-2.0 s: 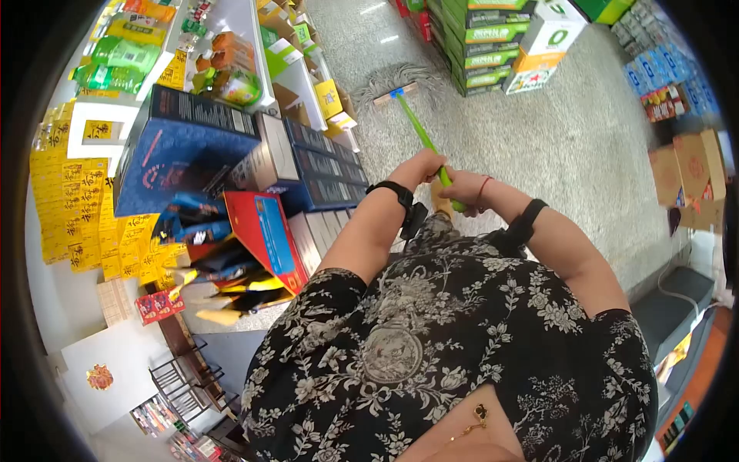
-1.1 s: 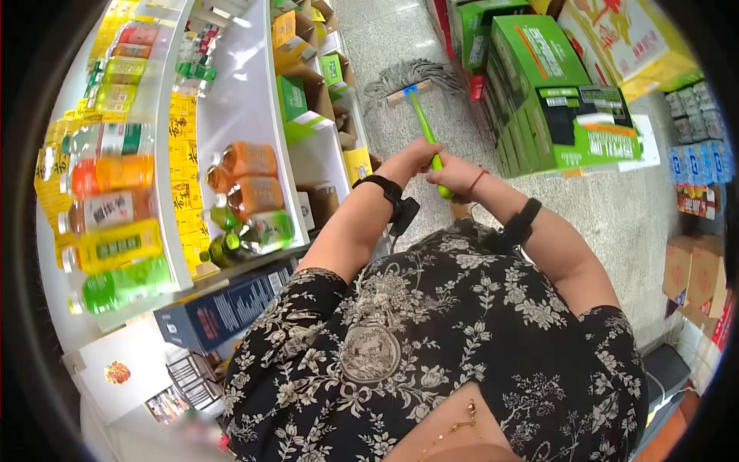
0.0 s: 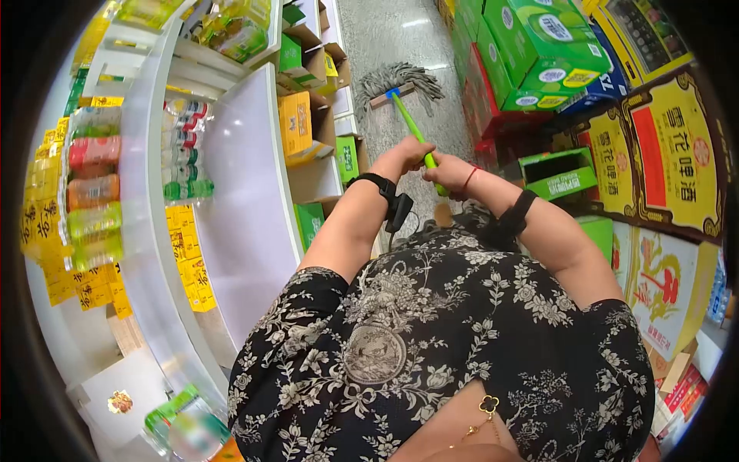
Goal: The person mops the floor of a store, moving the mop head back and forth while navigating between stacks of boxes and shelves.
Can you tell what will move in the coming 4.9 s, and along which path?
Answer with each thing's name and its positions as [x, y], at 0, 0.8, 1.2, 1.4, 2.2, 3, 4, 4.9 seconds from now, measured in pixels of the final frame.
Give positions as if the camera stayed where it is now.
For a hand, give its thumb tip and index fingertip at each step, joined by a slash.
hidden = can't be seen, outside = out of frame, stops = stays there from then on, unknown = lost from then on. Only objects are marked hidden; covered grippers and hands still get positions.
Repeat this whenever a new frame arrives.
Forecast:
string mop with green handle: [409, 120] outside outside outside outside outside outside outside
left hand: [435, 148]/[430, 153] outside/[368, 7] outside outside outside outside outside outside
right hand: [425, 178]/[428, 168] outside/[356, 2] outside outside outside outside outside outside

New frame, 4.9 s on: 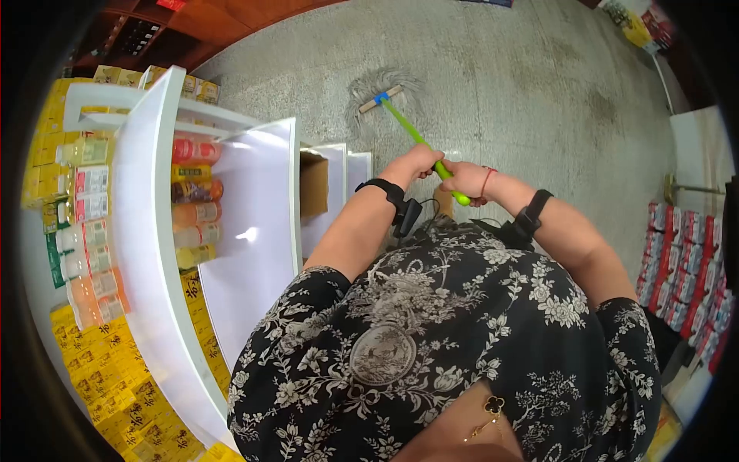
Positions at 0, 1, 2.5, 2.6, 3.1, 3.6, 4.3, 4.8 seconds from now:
string mop with green handle: [403, 122] outside [655, 223] [657, 234] [652, 296] [639, 349] [619, 394] [578, 432]
left hand: [442, 154]/[438, 162] [477, 21]/[470, 23] [633, 205]/[630, 202] [636, 221]/[634, 218] [642, 284]/[640, 280] [631, 336]/[630, 332] [616, 381]/[618, 376] [575, 420]/[577, 414]
right hand: [444, 188]/[445, 174] [469, 10]/[472, 12] [655, 180]/[646, 193] [661, 200]/[651, 212] [663, 273]/[655, 282] [653, 332]/[644, 336] [632, 380]/[624, 383] [590, 425]/[582, 426]

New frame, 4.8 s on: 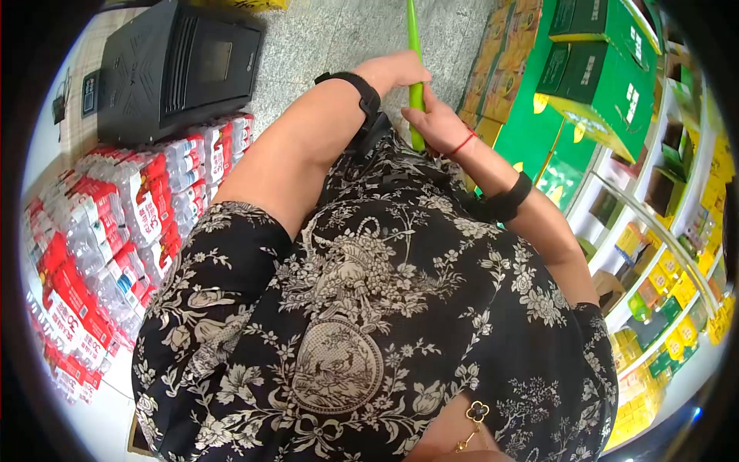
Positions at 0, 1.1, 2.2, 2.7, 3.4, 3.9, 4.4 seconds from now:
left hand: [428, 77]/[413, 76] outside unknown

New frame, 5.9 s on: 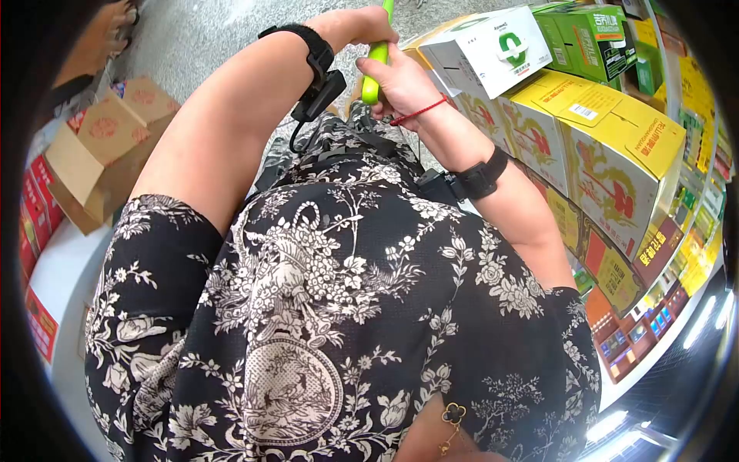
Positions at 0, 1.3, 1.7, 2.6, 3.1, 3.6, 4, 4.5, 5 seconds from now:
string mop with green handle: [388, 7] outside outside outside outside outside outside hidden outside
left hand: [396, 40]/[381, 32] [395, 31]/[383, 22] [388, 35]/[380, 24] outside outside outside outside outside outside
right hand: [362, 59]/[370, 53] [359, 51]/[377, 36] [356, 45]/[372, 37] outside outside outside unknown

